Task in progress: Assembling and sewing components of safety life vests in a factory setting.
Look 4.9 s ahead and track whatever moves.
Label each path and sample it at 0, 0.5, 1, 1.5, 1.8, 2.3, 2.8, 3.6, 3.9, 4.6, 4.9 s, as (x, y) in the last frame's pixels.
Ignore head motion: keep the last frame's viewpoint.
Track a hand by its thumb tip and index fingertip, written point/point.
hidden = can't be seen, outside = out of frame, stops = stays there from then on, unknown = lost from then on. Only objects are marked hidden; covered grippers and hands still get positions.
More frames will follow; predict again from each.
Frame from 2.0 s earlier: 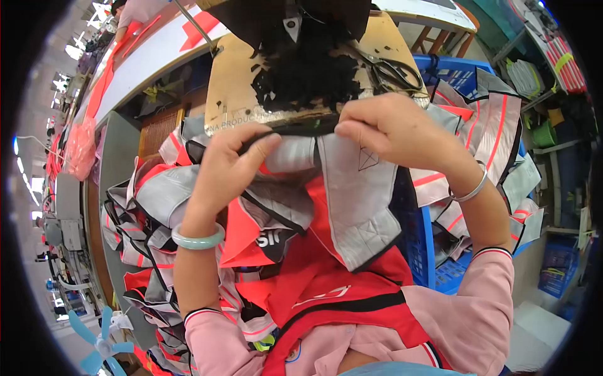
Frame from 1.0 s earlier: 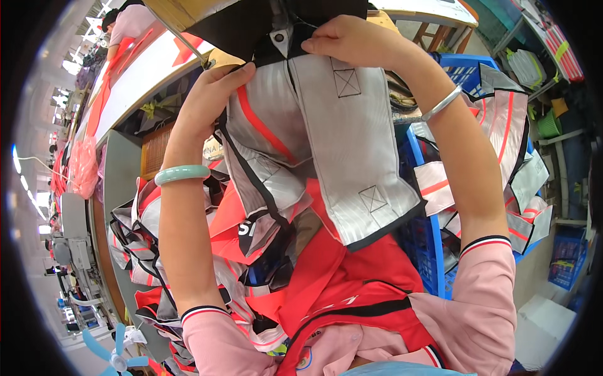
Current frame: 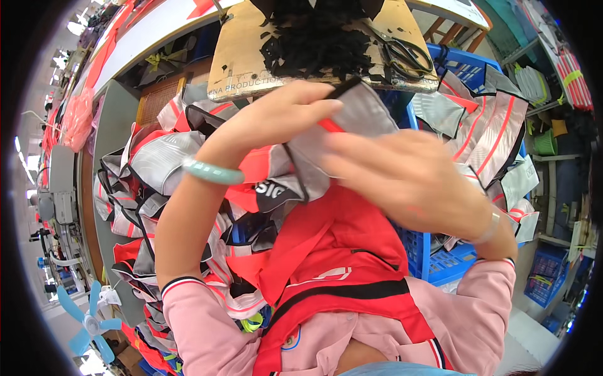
red and grey vest panel with lettering: (306, 155) (335, 165) (400, 171) (382, 141) (376, 123) (402, 149) (453, 158) (516, 173) stops
grey vest panel with orange stripe: (261, 166) (270, 180) (281, 196) (266, 110) (265, 98) (254, 129) (303, 174) (346, 181) (315, 144) (309, 95) (311, 90)
left hand: (338, 98)/(323, 107) (326, 173)/(304, 146) (273, 157)/(270, 144) (267, 30)/(269, 36) (263, 16)/(267, 23) (245, 68)/(245, 71) (297, 149)/(306, 141) (332, 150)/(331, 125) (316, 92)/(310, 80) (303, 22)/(300, 22) (296, 14)/(294, 14)
right hand: (364, 185)/(356, 166) (345, 136)/(351, 133) (370, 105)/(370, 102) (344, 23)/(347, 30) (335, 11)/(338, 17) (471, 52)/(462, 48) unknown

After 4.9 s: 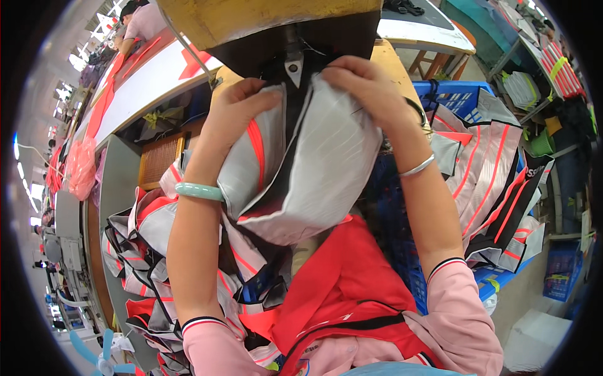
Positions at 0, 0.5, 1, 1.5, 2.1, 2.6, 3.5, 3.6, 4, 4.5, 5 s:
grey vest panel with orange stripe: (301, 169) (339, 274) (361, 239) (348, 247) (289, 171) (289, 165) (333, 253) (335, 251) (324, 213) (311, 177) (301, 210)
left hand: (276, 97)/(274, 93) (362, 212)/(348, 189) (346, 239)/(332, 198) (313, 220)/(315, 216) (272, 116)/(269, 122) (268, 98)/(268, 101) (321, 248)/(317, 207) (306, 241)/(312, 208) (280, 151)/(277, 148) (265, 100)/(262, 96) (267, 121)/(267, 113)
right hand: (325, 82)/(322, 85) (320, 254)/(307, 238) (344, 214)/(347, 207) (364, 219)/(365, 189) (317, 118)/(323, 106) (315, 94)/(320, 87) (340, 210)/(343, 204) (342, 209)/(345, 202) (334, 133)/(333, 134) (312, 88)/(311, 90) (321, 141)/(316, 143)

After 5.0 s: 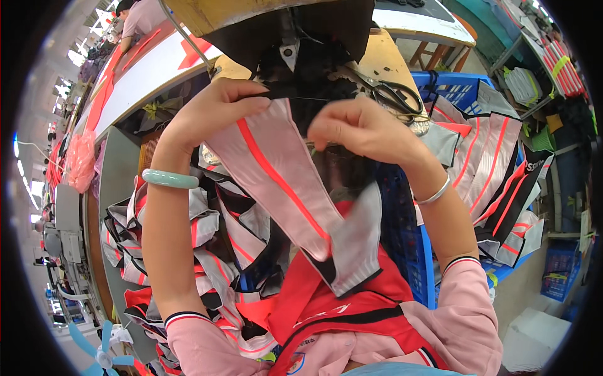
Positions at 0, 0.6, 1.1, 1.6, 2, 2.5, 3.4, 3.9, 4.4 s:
grey vest panel with orange stripe: (297, 193) (292, 179) (293, 170) (295, 172) (297, 174) (293, 167) (292, 167) (327, 194) (341, 173)
left hand: (263, 103)/(263, 96) (276, 99)/(273, 95) (268, 84)/(264, 81) (270, 97)/(267, 93) (270, 96)/(265, 92) (263, 80)/(259, 78) (264, 86)/(260, 82) (270, 144)/(278, 148) (276, 92)/(277, 93)
right hand: (316, 122)/(312, 124) (306, 83)/(306, 89) (301, 68)/(300, 75) (327, 76)/(327, 77) (312, 78)/(310, 81) (329, 54)/(320, 63) (314, 71)/(313, 69) (353, 155)/(345, 157) (365, 115)/(354, 119)

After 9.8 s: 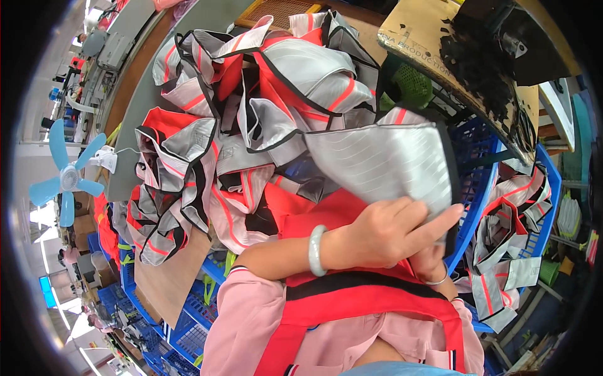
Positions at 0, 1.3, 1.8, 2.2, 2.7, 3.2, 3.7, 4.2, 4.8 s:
grey and black striped vest panel with lettering: (386, 164) (386, 192) (454, 220) (487, 207) (456, 144) (459, 112) (458, 97) (464, 96) (451, 143)
grey vest panel with red corner: hidden (258, 40) (284, 16) stops
left hand: (419, 232)/(451, 199) (246, 33)/(227, 33) (430, 204)/(457, 163) (507, 237)/(537, 210) (490, 121)/(486, 106) (493, 75)/(482, 75) (491, 52)/(483, 56) (493, 45)/(486, 47) (503, 132)/(490, 128)
right hand: (393, 250)/(407, 204) (420, 235)/(421, 220) (488, 250)/(477, 247) (533, 240)/(521, 233) (499, 118)/(495, 111) (508, 84)/(503, 85) (508, 62)/(501, 64) (512, 59)/(504, 57) (462, 133)/(464, 125)

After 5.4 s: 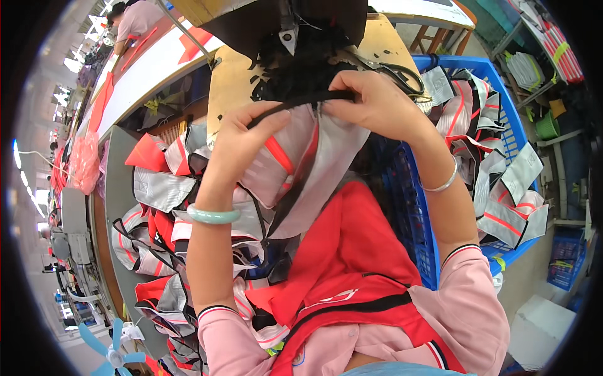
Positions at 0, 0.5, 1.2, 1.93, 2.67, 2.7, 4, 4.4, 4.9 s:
grey and black striped vest panel with lettering: (297, 164) (290, 143) (276, 175) (283, 165) (293, 186) (296, 197) (309, 185) (296, 162) (301, 149)
left hand: (284, 118)/(286, 111) (261, 74)/(266, 73) (284, 93)/(280, 88) (271, 76)/(273, 75) (288, 98)/(283, 101) (300, 107)/(290, 108) (290, 138)/(285, 137) (278, 82)/(271, 93) (271, 64)/(270, 76)
right hand: (332, 109)/(338, 100) (307, 67)/(312, 66) (318, 74)/(315, 78) (301, 60)/(303, 68) (296, 153)/(289, 145) (294, 164)/(285, 150) (345, 126)/(353, 120) (329, 76)/(338, 75) (318, 59)/(325, 64)

